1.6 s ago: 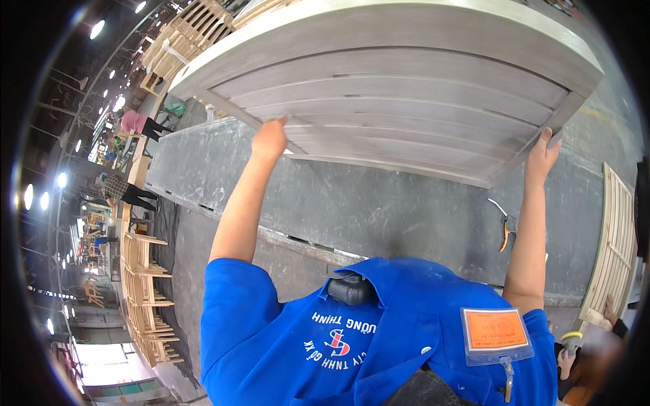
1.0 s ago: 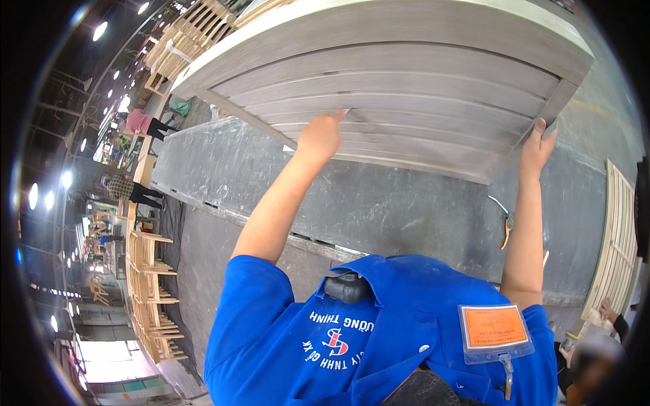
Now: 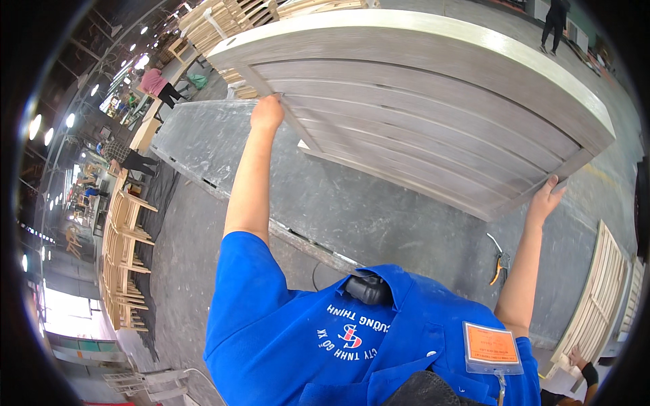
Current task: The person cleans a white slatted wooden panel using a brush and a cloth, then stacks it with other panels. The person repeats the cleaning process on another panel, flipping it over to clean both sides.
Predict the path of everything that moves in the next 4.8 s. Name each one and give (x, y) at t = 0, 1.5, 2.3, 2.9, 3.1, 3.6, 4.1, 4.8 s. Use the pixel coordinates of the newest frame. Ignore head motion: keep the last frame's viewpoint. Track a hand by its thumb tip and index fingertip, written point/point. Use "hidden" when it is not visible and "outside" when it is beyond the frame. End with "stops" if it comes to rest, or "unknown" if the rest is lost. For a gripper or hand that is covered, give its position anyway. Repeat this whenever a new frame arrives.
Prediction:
white slatted wooden panel: (411, 114) (420, 118) (411, 128) (420, 122) (421, 120) (400, 119) (410, 139) (395, 211)
thin sandpaper-wrapped stick: (277, 96) (312, 96) (331, 150) (318, 161) (294, 141) (262, 110) (258, 117) (294, 141)
gray sandpaper sheet: (560, 186) (554, 179) (555, 159) (566, 172) (572, 176) (551, 188) (543, 212) (488, 237)
left hand: (278, 102)/(280, 97) (309, 103)/(313, 95) (326, 159)/(329, 150) (315, 169)/(316, 162) (295, 145)/(292, 142) (266, 106)/(270, 109) (263, 110)/(266, 114) (299, 142)/(292, 150)
right hand: (555, 176)/(557, 173) (549, 170)/(554, 165) (549, 149)/(558, 151) (559, 161)/(567, 159) (565, 167)/(571, 165) (545, 176)/(552, 182) (541, 198)/(537, 197) (482, 234)/(484, 243)

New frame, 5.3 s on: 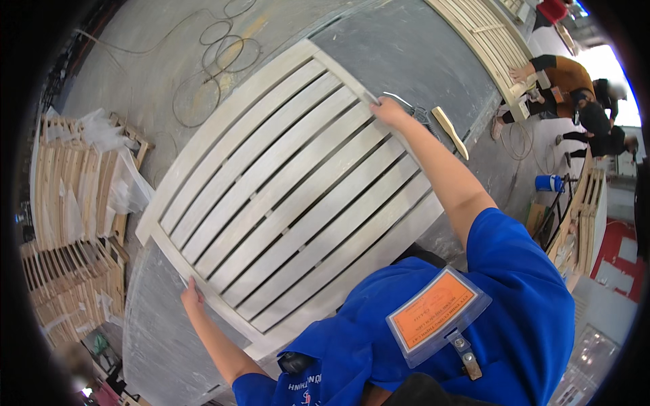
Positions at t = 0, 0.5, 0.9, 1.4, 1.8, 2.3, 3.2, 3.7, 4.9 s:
white slatted wooden panel: (289, 201) (294, 204) (297, 207) (310, 226) stops
thin sandpaper-wrapped stick: (186, 283) (180, 285) (196, 293) (324, 224) (369, 179) (362, 161) (375, 111) (377, 104) (362, 98)
gray sandpaper sheet: (372, 98) (435, 125) (476, 64) (435, 103) (372, 164) (355, 173) (265, 202) stops
air blow gun with orange trigger: (418, 114) (423, 123) (465, 60) (429, 92) stops
left hand: (188, 276)/(195, 288) (183, 279)/(189, 287) (202, 291)/(205, 290) (312, 216)/(321, 212) (359, 180)/(364, 170) (363, 167)/(364, 160) (256, 203)/(246, 202) stops
right hand: (369, 104)/(376, 104) (433, 138)/(440, 122) (474, 75)/(477, 64) (441, 90)/(442, 83) (375, 172)/(357, 140) (375, 166)/(369, 162) (388, 97)/(380, 104) (390, 96)/(383, 102) (376, 78)/(362, 92)

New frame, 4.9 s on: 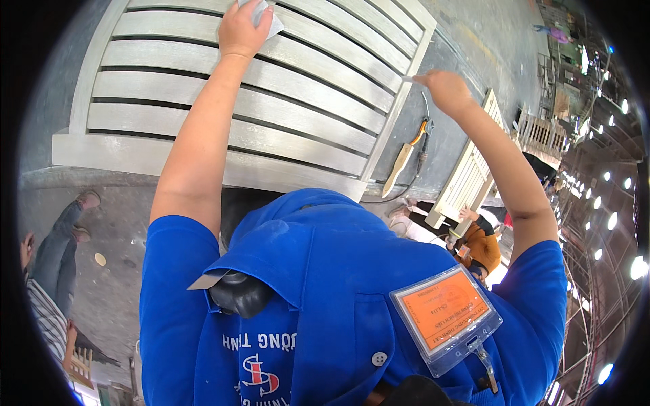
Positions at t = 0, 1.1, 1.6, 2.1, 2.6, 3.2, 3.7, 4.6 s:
thin sandpaper-wrapped stick: (410, 79) (392, 94) (384, 87) (391, 91) (395, 93) (393, 93) (408, 96) (388, 115)
right hand: (437, 87)/(416, 78) (415, 107)/(399, 94) (404, 98)/(391, 85) (410, 101)/(399, 95) (410, 102)/(404, 99) (409, 100)/(402, 98) (425, 102)/(415, 100) (399, 124)/(394, 120)

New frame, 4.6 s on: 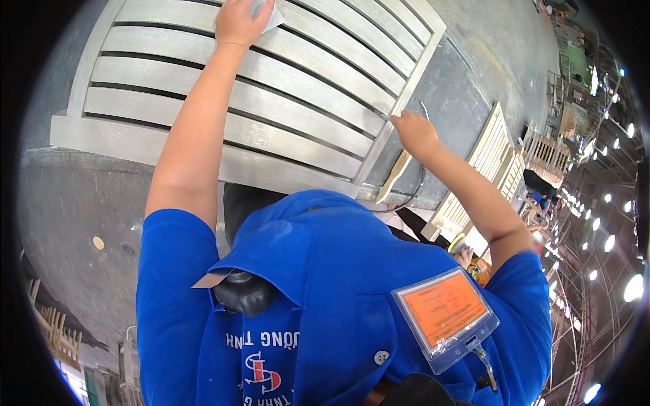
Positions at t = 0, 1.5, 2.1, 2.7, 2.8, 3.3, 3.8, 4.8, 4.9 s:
thin sandpaper-wrapped stick: (388, 118) (373, 137) (375, 138) (369, 135) (369, 135) (372, 136) (379, 136) (364, 156) (360, 157)
gray sandpaper sheet: (271, 14) (269, 15) (269, 16) (270, 20) (269, 23) (272, 21) (270, 20) (208, 202) (236, 194)
left hand: (268, 2)/outside (267, 1)/outside outside outside outside outside outside (200, 186)/(201, 188) (222, 173)/(224, 177)
right hand: (399, 129)/(394, 124) (397, 154)/(383, 140) (398, 152)/(383, 138) (382, 147)/(379, 144) (384, 147)/(383, 147) (393, 143)/(381, 139) (396, 142)/(392, 142) (379, 166)/(375, 164) (379, 164)/(374, 162)

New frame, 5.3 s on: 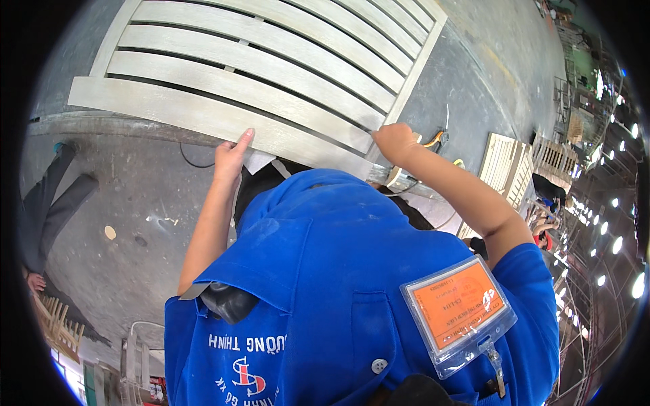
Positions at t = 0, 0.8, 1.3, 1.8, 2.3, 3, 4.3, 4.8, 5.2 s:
white slatted wooden panel: (276, 59) (274, 60) (276, 61) (276, 62) (276, 52) (281, 37) (285, 15) (275, 24) (273, 24)
thin sandpaper-wrapped stick: (372, 134) (360, 150) (363, 155) (360, 155) (361, 156) (431, 48) (410, 42) (418, 41) (418, 39)
gray sandpaper sheet: (258, 160) (257, 163) (257, 163) (256, 162) (255, 164) (254, 166) (247, 169) stops
left hand: (251, 131)/(247, 140) (250, 134)/(247, 138) (249, 132)/(245, 140) (249, 131)/(245, 141) (249, 133)/(245, 141) (248, 134)/(245, 141) (239, 140)/(234, 137) stops
right hand: (390, 144)/(388, 143) (385, 157)/(370, 150) (384, 172)/(372, 158) (372, 167)/(371, 167) (376, 170)/(375, 169) (442, 58)/(434, 52) (423, 53)/(421, 54) (432, 48)/(424, 47) (433, 41)/(430, 41)

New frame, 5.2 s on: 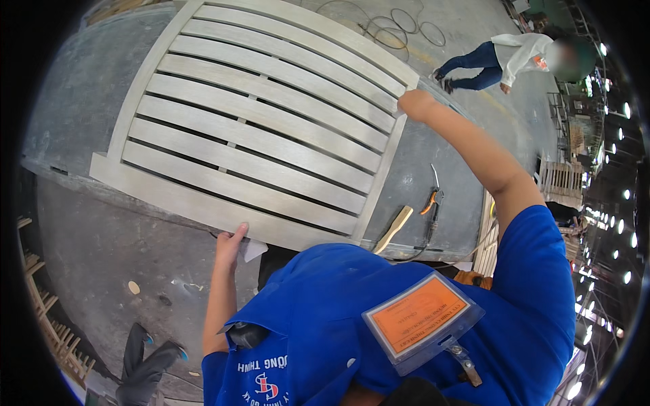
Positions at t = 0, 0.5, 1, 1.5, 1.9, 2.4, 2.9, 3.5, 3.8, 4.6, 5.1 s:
white slatted wooden panel: (264, 120) (268, 117) (260, 102) stops
thin sandpaper-wrapped stick: (397, 112) (410, 143) (353, 188) (376, 195) (374, 206) (250, 196) (202, 161) (168, 154) (164, 158) (163, 157) (254, 108)
gray sandpaper sheet: (254, 250) (255, 246) (261, 249) (382, 191) (372, 195) (253, 187) (204, 151) (173, 149) (170, 154) (171, 154) (257, 103)
wooden hand brush: (394, 228) (394, 228) (394, 228) (394, 228) (394, 228) (370, 214) (395, 205) (372, 85) (313, 58) (357, 76) (381, 90)
left hand: (245, 224)/(245, 226) (245, 219)/(244, 218) (267, 225)/(265, 237) (382, 192)/(384, 191) (365, 182)/(370, 188) (228, 175)/(244, 178) (185, 137)/(196, 144) (160, 131)/(163, 146) (157, 136)/(161, 153) (158, 134)/(161, 151) (239, 83)/(255, 88)
right hand: (411, 111)/(409, 111) (419, 151)/(417, 144) (365, 203)/(357, 197) (385, 210)/(377, 204) (404, 218)/(398, 213) (364, 223)/(371, 225) (385, 214)/(383, 215) (357, 95)/(366, 85) (323, 82)/(325, 70) (361, 96)/(366, 84) (374, 105)/(379, 94)

